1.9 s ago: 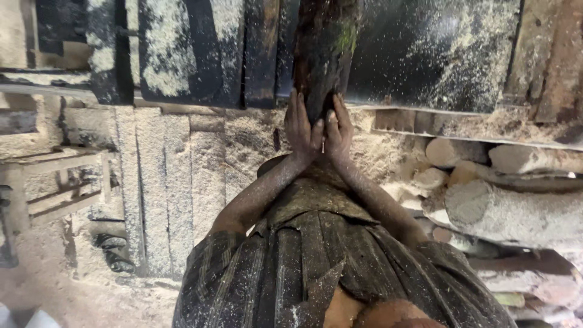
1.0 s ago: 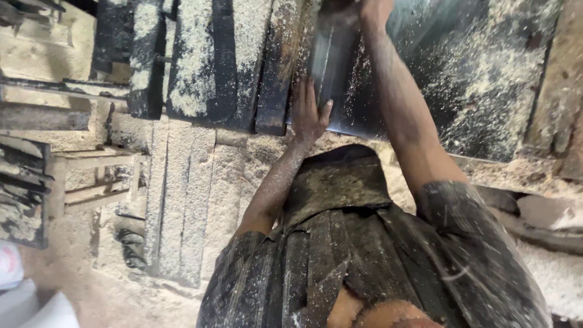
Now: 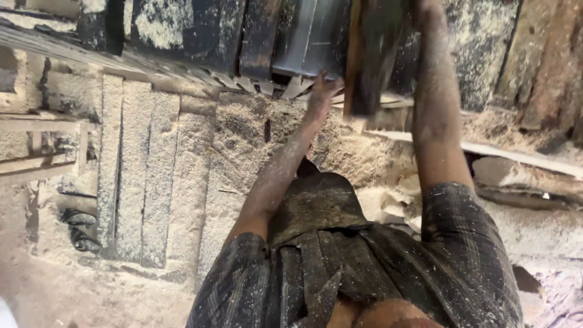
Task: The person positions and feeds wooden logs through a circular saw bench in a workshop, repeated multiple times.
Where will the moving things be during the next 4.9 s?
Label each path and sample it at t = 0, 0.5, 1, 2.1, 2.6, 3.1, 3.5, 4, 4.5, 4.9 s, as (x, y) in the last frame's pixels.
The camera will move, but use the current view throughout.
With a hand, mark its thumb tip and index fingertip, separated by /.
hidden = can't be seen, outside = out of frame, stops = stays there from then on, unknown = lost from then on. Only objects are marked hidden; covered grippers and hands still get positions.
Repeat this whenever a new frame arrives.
dark mossy log: (378, 50) (325, 148) (314, 157) (309, 56) (309, 21) outside outside hidden hidden hidden
greenish log with peeled bark and orange knots: hidden hidden hidden hidden hidden hidden hidden outside (412, 95) (386, 86)
left hand: (337, 91)/(327, 67) (305, 228)/(288, 183) (301, 270)/(277, 213) (300, 149)/(273, 103) (296, 106)/(286, 64) (299, 44)/outside (250, 51)/(231, 39) (317, 142)/(304, 134) (385, 127)/(365, 109) (390, 116)/(364, 78)
right hand: outside (328, 140)/(344, 109) (311, 169)/(342, 134) (300, 122)/(327, 88) (289, 97)/(322, 63) (330, 74)/(353, 59) (532, 184)/(515, 179) outside (536, 145)/(524, 144) (395, 101)/(388, 101)

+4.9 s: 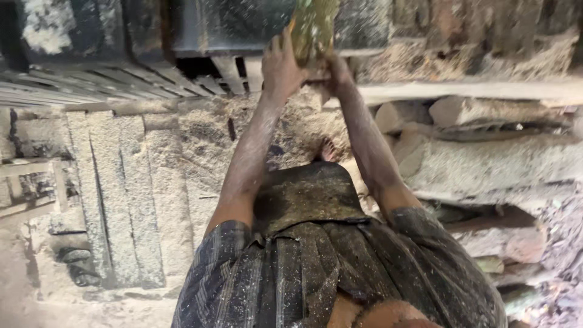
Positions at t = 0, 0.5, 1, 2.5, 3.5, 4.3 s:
greenish log with peeled bark and orange knots: (313, 32) (287, 86) (253, 147) (231, 58) (230, 19) outside
left hand: (320, 64)/(284, 24) (269, 146)/(270, 122) (244, 253)/(245, 201) (228, 177)/(225, 137) (230, 87)/(223, 72) (208, 4)/outside
right hand: (327, 49)/(325, 52) (294, 119)/(299, 105) (230, 243)/(277, 189) (218, 156)/(260, 114) (223, 57)/(255, 26) outside

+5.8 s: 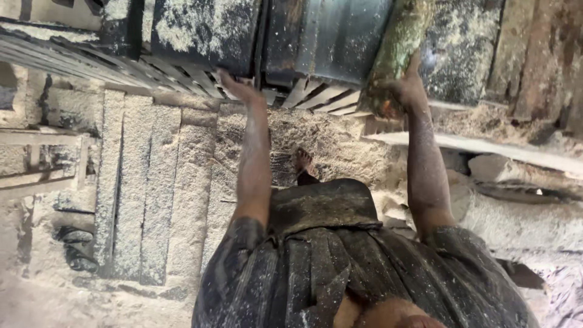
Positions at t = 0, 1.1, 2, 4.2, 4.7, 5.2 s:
greenish log with peeled bark and orange knots: (399, 53) (338, 142) (339, 71) (400, 95) (334, 136) (345, 92)
left hand: (223, 72)/(230, 70) (324, 251)/(310, 190) (320, 169)/(313, 127) (334, 160)/(330, 142) (321, 216)/(308, 188) (336, 182)/(323, 158)
right hand: (382, 81)/(424, 45) (320, 240)/(350, 184) (325, 157)/(351, 102) (400, 75)/(446, 44) (307, 179)/(346, 139) (318, 139)/(356, 102)

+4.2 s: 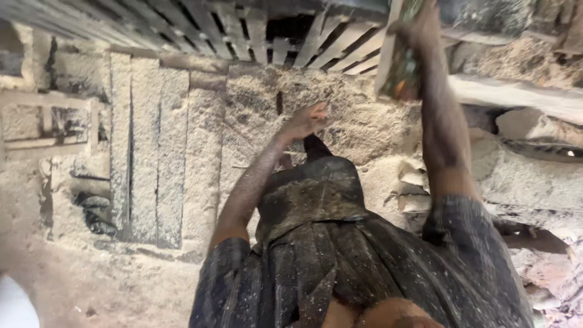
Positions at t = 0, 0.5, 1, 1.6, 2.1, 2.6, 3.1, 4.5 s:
greenish log with peeled bark and orange knots: (404, 47) (328, 93) (339, 44) outside outside outside hidden hidden
grey-green log with pale spots: hidden hidden hidden hidden hidden hidden outside (501, 17)
left hand: (330, 121)/(327, 102) (316, 177)/(304, 150) (331, 142)/(318, 118) (307, 36)/(268, 34) (312, 42)/(300, 27) (366, 61)/(339, 38) (475, 72)/(477, 48) (469, 65)/(451, 43)
right hand: (403, 24)/outside (301, 139)/(341, 97) (312, 98)/(352, 55) outside (328, 24)/(337, 0) outside outside (472, 46)/(512, 32)

